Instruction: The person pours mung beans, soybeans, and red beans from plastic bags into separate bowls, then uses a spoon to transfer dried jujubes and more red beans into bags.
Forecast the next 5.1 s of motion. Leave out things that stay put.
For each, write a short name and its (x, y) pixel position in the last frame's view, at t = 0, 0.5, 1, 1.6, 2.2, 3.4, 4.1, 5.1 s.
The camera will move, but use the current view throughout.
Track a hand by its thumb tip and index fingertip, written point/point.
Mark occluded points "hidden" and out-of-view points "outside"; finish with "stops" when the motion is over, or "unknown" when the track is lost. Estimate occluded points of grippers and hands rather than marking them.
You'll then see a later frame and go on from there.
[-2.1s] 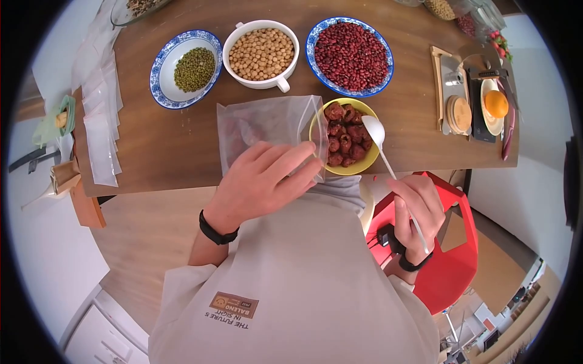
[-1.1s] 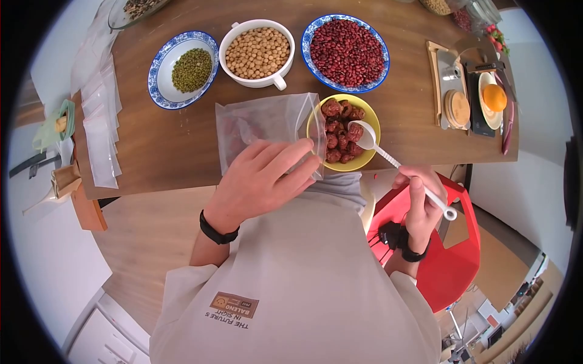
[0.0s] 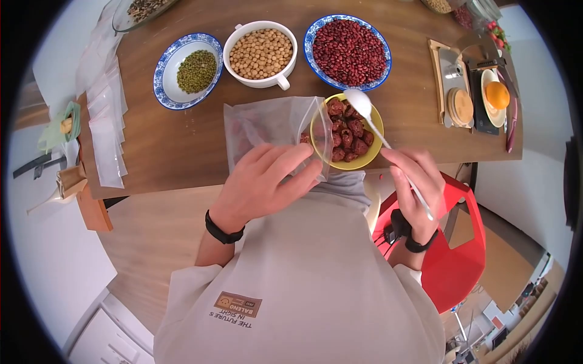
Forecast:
white long-handled plastic spoon: (387, 147) (381, 147) (386, 137) (382, 136) (346, 170) (395, 161) (389, 156) (354, 169)
left hand: (309, 176)/(314, 166) (305, 174)/(311, 160) (304, 174)/(311, 159) (306, 170)/(312, 150) (297, 170)/(312, 158) (283, 167)/(308, 156) (287, 167)/(312, 154) (285, 170)/(309, 160)
right hand: (392, 166)/(388, 152) (386, 161)/(382, 151) (406, 145)/(391, 136) (403, 144)/(388, 135) (351, 188)/(346, 172) (398, 174)/(395, 168) (397, 168)/(390, 161) (362, 191)/(354, 177)

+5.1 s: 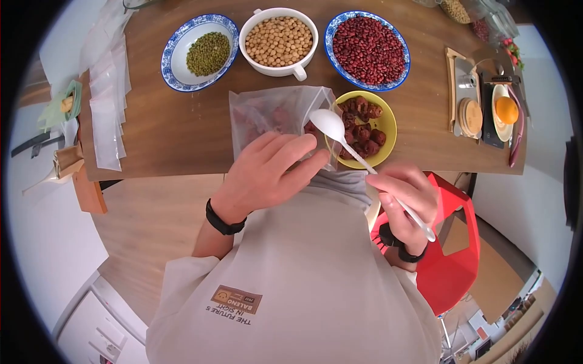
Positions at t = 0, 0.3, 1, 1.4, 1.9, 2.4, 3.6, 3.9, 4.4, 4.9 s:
white long-handled plastic spoon: (370, 169) (415, 159) (430, 160) (411, 163) (408, 164) (401, 154) (401, 160) (404, 160) (398, 159) (411, 156)
clear zip bag with jujubes: (281, 126) (269, 122) (203, 119) (292, 126) (299, 127) (303, 127) (300, 129) stops
left hand: (296, 163)/(323, 155) (263, 158)/(268, 150) (184, 153)/(186, 142) (307, 174)/(315, 161) (317, 173)/(331, 125) (295, 171)/(293, 88) (286, 160)/(286, 90) (286, 159)/(283, 91) (291, 158)/(284, 90) (292, 158)/(284, 91)
right hand: (375, 192)/(370, 178) (428, 187)/(417, 172) (436, 172)/(432, 159) (415, 177)/(414, 167) (412, 179)/(411, 169) (408, 166)/(403, 152) (407, 176)/(405, 164) (408, 175)/(406, 163) (402, 175)/(400, 163) (419, 162)/(414, 154)

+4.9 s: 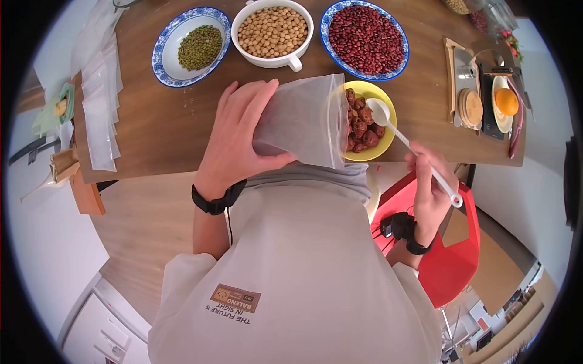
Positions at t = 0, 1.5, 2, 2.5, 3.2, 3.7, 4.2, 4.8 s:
white long-handled plastic spoon: (412, 147) (396, 145) (415, 139) (409, 157) (395, 136) (398, 127) (417, 136) (364, 165)
right hand: (421, 154)/(415, 146) (402, 158)/(399, 146) (432, 145)/(420, 135) (429, 171)/(416, 157) (403, 146)/(397, 135) (414, 133)/(402, 123) (439, 147)/(425, 133) (373, 186)/(372, 170)

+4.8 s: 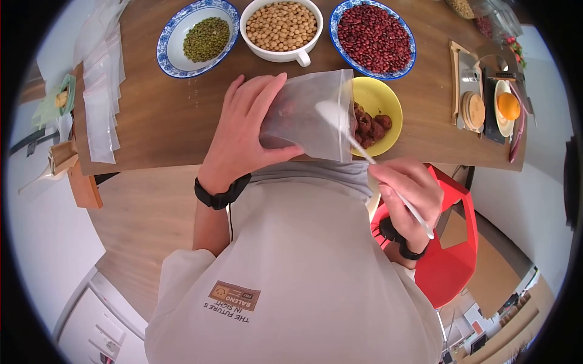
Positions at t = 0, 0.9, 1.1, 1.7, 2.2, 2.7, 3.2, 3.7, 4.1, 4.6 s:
white long-handled plastic spoon: (372, 162) (411, 141) (408, 136) (424, 134) (407, 157) (414, 137) (406, 140) (417, 131) (421, 139) (413, 127)
right hand: (380, 183)/(379, 166) (415, 149)/(411, 139) (413, 144)/(407, 134) (446, 145)/(433, 133) (415, 175)/(408, 163) (428, 146)/(418, 136) (414, 146)/(407, 136) (434, 137)/(421, 128) (434, 146)/(425, 136) (431, 135)/(418, 126)

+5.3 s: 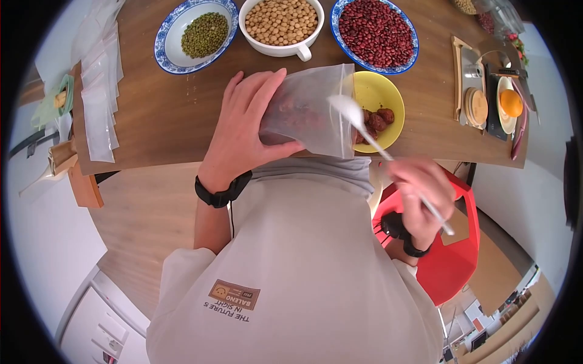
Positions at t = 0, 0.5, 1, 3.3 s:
white long-handled plastic spoon: (389, 158) (422, 162) (409, 150) (411, 136)
right hand: (393, 183)/(392, 167) (421, 167)/(419, 158) (411, 161)/(410, 151) (420, 143)/(414, 139)

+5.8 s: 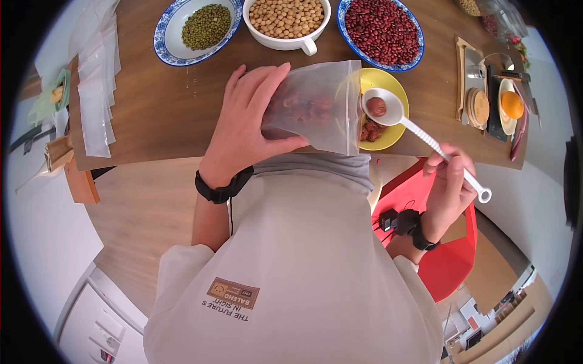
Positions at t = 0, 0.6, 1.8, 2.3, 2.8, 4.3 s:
white long-handled plastic spoon: (427, 139) (415, 131) (439, 176) (429, 171) (432, 162) (395, 135)
clear zip bag with jujubes: (308, 106) (304, 89) (228, 119) (222, 117) (351, 126) (282, 104)
left hand: (303, 138)/(291, 67) (302, 140)/(287, 65) (187, 136)/(184, 139) (189, 130)/(196, 135) (329, 134)/(352, 139) (270, 136)/(276, 67)
right hand: (458, 159)/(441, 143) (433, 157)/(424, 141) (444, 180)/(439, 171) (431, 177)/(428, 166) (429, 172)/(431, 161) (414, 146)/(401, 135)

